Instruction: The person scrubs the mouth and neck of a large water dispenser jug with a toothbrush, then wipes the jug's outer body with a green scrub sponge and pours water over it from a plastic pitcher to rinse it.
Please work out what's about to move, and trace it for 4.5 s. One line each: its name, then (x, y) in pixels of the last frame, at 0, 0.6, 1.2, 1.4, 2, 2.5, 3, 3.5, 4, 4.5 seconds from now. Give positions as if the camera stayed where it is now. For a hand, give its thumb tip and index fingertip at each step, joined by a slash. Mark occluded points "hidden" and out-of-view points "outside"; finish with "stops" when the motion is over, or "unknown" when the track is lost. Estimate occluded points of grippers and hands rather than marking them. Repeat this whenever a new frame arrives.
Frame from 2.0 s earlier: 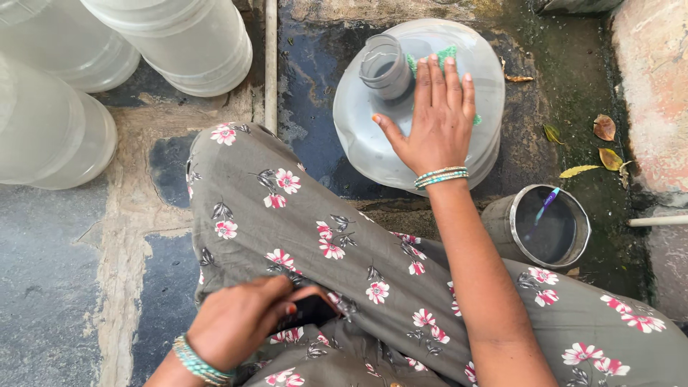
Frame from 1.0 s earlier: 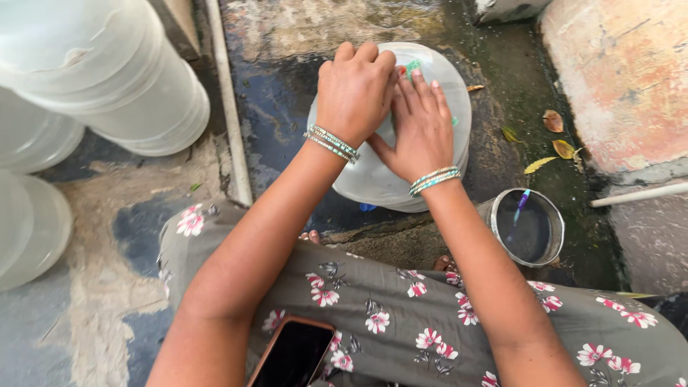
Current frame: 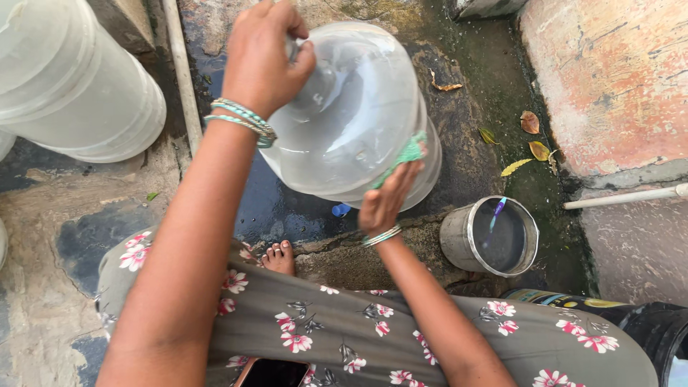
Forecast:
large clear water jug with blue tap: (353, 118) (341, 114) (348, 123) (346, 124) (346, 119) (345, 117) (347, 116) (352, 109) (360, 109) (362, 107)
green scrub sponge: (406, 156) (437, 165) (437, 194) (439, 174) (419, 146) (413, 134) (396, 106) (403, 124) (424, 80) (348, 126)
left hand: (304, 44)/(298, 32) (269, 49)/(265, 48) (281, 47)/(271, 34) (279, 52)/(265, 33) (284, 49)/(265, 37) (284, 42)/(267, 34) (299, 46)/(279, 28) (324, 51)/(297, 27) (340, 61)/(310, 36) (347, 53)/(314, 27)
right hand: (373, 189)/(413, 147) (439, 169)/(444, 157) (482, 184)/(436, 174) (464, 171)/(444, 166) (414, 160)/(427, 138) (424, 157)/(424, 120) (389, 160)/(394, 100) (380, 185)/(397, 124) (419, 127)/(412, 76) (299, 180)/(325, 126)

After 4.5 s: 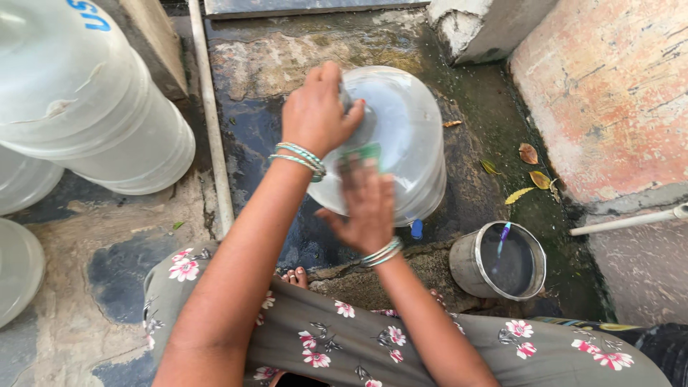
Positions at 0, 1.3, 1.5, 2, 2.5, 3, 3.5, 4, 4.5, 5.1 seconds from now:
large clear water jug with blue tap: (374, 145) (376, 155) (367, 149) (366, 139) (367, 136) (364, 137) (361, 129) (360, 127) (338, 154) (341, 159)
green scrub sponge: (362, 161) (330, 184) (364, 169) (386, 200) (394, 189) (434, 184) (424, 150) (426, 215) (418, 180) (423, 214)
left hand: (361, 101)/(334, 81) (372, 113)/(339, 97) (358, 115)/(326, 92) (350, 88)/(324, 71) (343, 85)/(315, 74) (319, 88)/(296, 74) (306, 84)/(286, 73) (293, 78)/(276, 71) (274, 85)/(252, 80) (276, 86)/(257, 83)
right hand: (320, 210)/(342, 162) (300, 224)/(302, 185) (339, 221)/(350, 173) (346, 251)/(377, 207) (352, 229)/(382, 185) (432, 174)/(431, 168) (431, 159)/(430, 149) (461, 186)/(414, 193) (434, 151)/(414, 166) (420, 180)/(428, 210)

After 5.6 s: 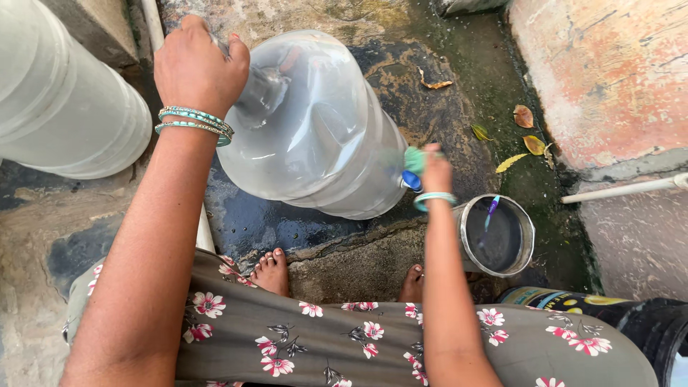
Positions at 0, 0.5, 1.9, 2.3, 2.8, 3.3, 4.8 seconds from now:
green scrub sponge: (415, 160) (409, 177) (379, 135) (397, 167) (390, 171) hidden (417, 162)
left hand: (233, 38)/(203, 40) (249, 37)/(217, 34) (254, 45)/(233, 45) (238, 50)/(220, 51) (240, 50)/(226, 48) (239, 51)/(229, 48) (259, 49)/(247, 49)
right hand: (431, 130)/(417, 156) (402, 173)/(410, 167) (393, 144)/(392, 116) (386, 171)/(404, 157) (399, 160)/(405, 147) (410, 172)/(413, 174) (403, 164)/(413, 152)

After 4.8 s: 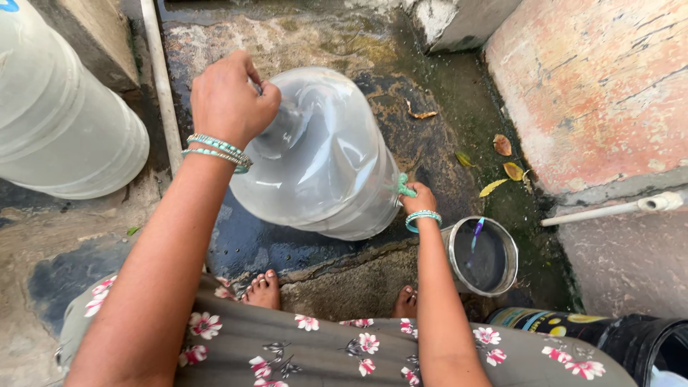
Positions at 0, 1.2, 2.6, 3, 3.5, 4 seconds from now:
green scrub sponge: (405, 187) (465, 253) (503, 241) (479, 227) (358, 196) (356, 157)
left hand: (263, 83)/(252, 83) (256, 78)/(252, 74) (261, 75)/(255, 72) (266, 69)/(257, 68) (274, 54)/(249, 41) (294, 97)/(270, 83)
right hand: (393, 188)/(402, 177) (454, 254)/(460, 253) (523, 229)/(506, 234) (513, 206)/(483, 215) (337, 213)/(347, 203) (345, 191)/(356, 159)

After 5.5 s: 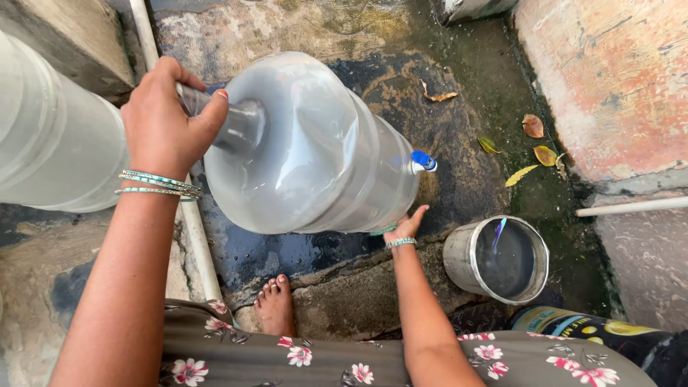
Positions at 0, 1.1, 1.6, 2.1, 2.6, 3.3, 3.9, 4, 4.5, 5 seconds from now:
large clear water jug with blue tap: (306, 148) (307, 155) (314, 155) (315, 144) (314, 179) (311, 157) stops
green scrub sponge: (385, 229) (318, 164) (407, 155) (310, 211) (344, 100) (314, 163) (415, 211) (400, 220) (424, 177) (341, 176)
left hand: (222, 98)/(194, 95) (197, 85)/(156, 84) (248, 112)/(230, 81) (245, 105)/(213, 79) (263, 143)/(245, 108) (244, 112)/(217, 90) (237, 125)/(209, 101) (233, 118)/(203, 97) (230, 114)/(188, 105) (215, 108)/(175, 92)
right hand: (438, 198)/(394, 188) (317, 215)/(328, 151) (438, 170)/(417, 136) (272, 259)/(288, 212) (381, 90)/(337, 88) (284, 215)/(307, 156) (463, 190)/(425, 178) (455, 193)/(408, 180) (455, 175)/(434, 154) (329, 216)/(341, 161)

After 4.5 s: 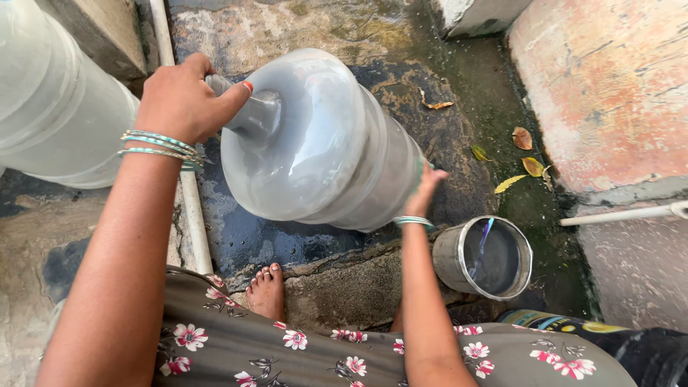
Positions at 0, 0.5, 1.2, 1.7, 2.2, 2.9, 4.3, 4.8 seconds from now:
large clear water jug with blue tap: (318, 143) (317, 140) (321, 129) (320, 134) (315, 139) (309, 143) (339, 137) (325, 125)
green scrub sponge: (420, 172) (345, 154) (409, 201) (409, 210) (378, 127) (407, 161) (335, 173) (342, 143)
left hand: (246, 91)/(207, 82) (232, 86)/(195, 70) (234, 77)/(220, 74) (245, 65)/(218, 74) (248, 79)/(210, 66) (238, 69)/(219, 53) (349, 112)/(331, 89) (318, 97)/(301, 72)
right hand: (449, 169)/(431, 152) (333, 191)/(346, 142) (443, 194)/(413, 177) (427, 186)/(406, 182) (385, 140)/(393, 120) (405, 150)/(408, 133) (279, 206)/(314, 162) (320, 178)/(339, 133)

